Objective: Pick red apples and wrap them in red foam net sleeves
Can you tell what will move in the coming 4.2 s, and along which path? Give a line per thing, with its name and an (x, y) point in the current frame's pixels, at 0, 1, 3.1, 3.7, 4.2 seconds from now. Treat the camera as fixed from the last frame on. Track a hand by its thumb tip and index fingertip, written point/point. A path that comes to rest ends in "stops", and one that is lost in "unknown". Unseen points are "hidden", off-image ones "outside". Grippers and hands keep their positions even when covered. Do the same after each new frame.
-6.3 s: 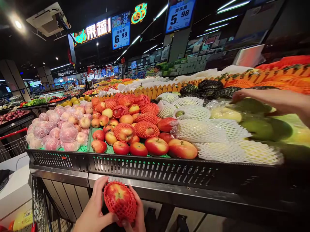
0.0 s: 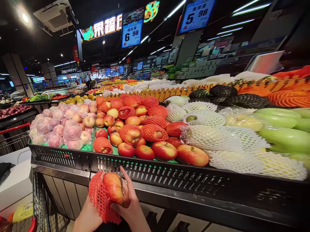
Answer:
red-yellow apple: (111, 190) (95, 199) (77, 186) (94, 124) (102, 131)
dark red apple: (101, 134) (101, 134) (101, 134) (117, 115) (119, 129)
left hand: (107, 193)/(107, 176) (101, 202)/(95, 188) (78, 192)/(71, 175) (101, 130)/(91, 117) (103, 138)/(103, 126)
right hand: (115, 200)/(122, 167) (112, 212)/(111, 219) (95, 133)/(97, 127) (110, 117)/(123, 105) (112, 134)/(120, 118)

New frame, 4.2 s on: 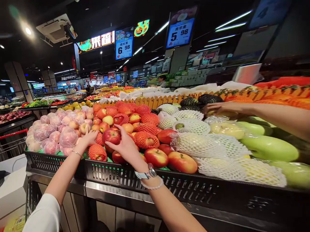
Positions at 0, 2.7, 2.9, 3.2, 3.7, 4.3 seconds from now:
dark red apple: (112, 137) (100, 139) stops
empty red foam net sleeve: hidden hidden outside (63, 221) (78, 216) (55, 216)

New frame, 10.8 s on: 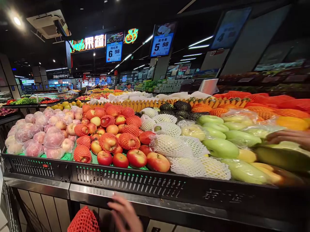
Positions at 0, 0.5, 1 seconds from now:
red-orange mango: (158, 162) (154, 160) (177, 186)
right hand: (125, 200)/(120, 195) (150, 161)/(152, 148) (178, 191)/(189, 180)

